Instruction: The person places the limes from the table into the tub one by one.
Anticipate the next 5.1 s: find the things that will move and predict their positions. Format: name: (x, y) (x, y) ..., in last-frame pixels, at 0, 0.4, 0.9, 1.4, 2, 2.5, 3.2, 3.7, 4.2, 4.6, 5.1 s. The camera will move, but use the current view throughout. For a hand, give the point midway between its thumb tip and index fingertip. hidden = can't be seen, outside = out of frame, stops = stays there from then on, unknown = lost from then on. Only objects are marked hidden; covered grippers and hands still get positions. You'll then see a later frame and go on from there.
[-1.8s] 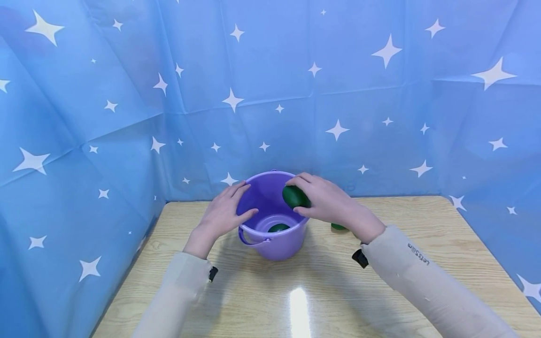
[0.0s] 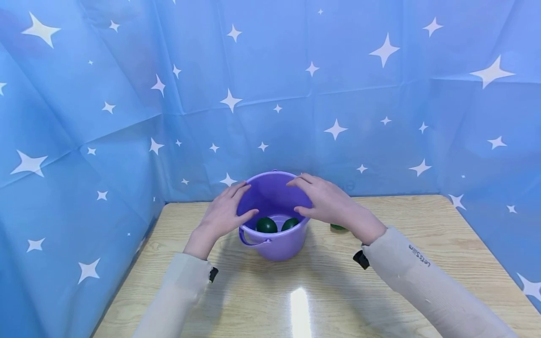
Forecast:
right hand: (297, 197) (300, 197) (305, 197) (311, 195) (318, 197) (326, 199) (335, 202) unknown

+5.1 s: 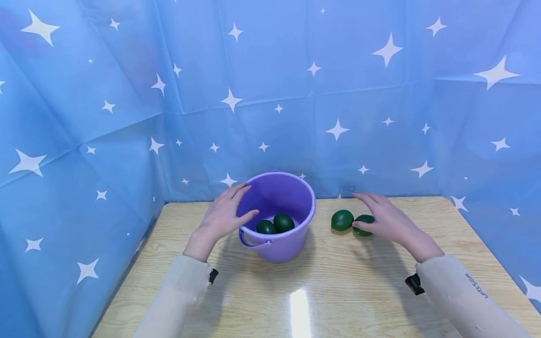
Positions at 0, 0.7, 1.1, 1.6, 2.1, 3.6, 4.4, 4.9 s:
right hand: (359, 209) (363, 211) (364, 214) (364, 217) (365, 219) (364, 222) stops

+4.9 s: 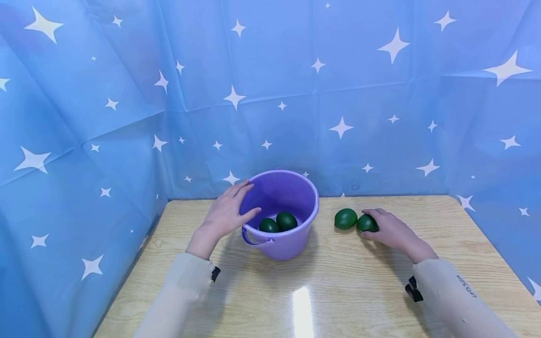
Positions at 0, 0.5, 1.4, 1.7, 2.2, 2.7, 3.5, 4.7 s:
dark green lime: (368, 224) (368, 224) (368, 224) (368, 224) (368, 223) (370, 221) (370, 218) (367, 212)

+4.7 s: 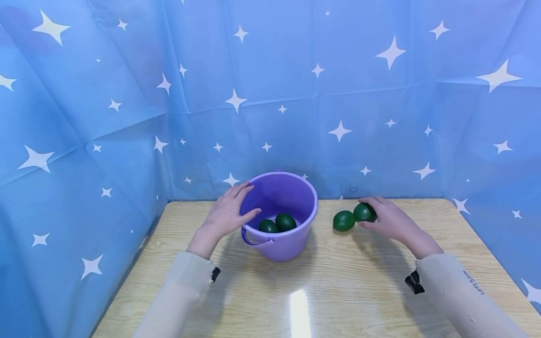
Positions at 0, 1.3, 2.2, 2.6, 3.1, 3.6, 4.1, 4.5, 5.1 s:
dark green lime: (365, 213) (350, 198) (329, 191) (318, 191) (306, 195) (297, 198) (292, 199) (283, 222) (283, 222)
right hand: (365, 213) (351, 197) (330, 190) (319, 192) (306, 194) (297, 198) (292, 200) (295, 200) (301, 200)

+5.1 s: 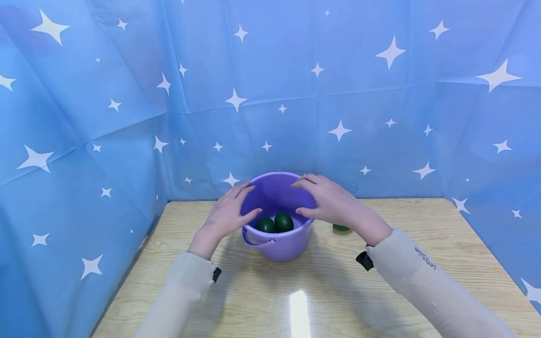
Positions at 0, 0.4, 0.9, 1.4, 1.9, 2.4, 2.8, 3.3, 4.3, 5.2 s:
right hand: (301, 199) (304, 199) (308, 198) (314, 198) (319, 200) (327, 201) (331, 202) (336, 203) (342, 206) (344, 214)

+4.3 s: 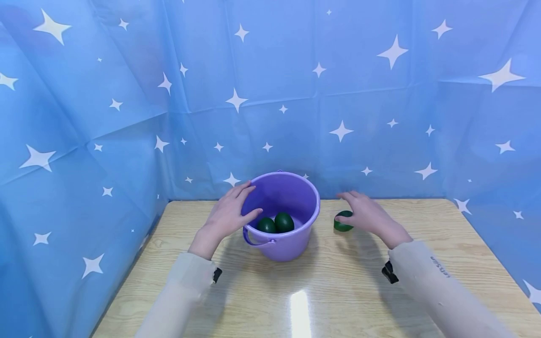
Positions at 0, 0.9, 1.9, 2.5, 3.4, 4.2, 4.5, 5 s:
dark green lime: (344, 221) (344, 221) (343, 220) (343, 221) (342, 214) (340, 200) (337, 196) (328, 182)
right hand: (343, 207) (345, 214) (346, 220) (346, 220) (345, 212) (342, 199) (340, 194) (332, 181)

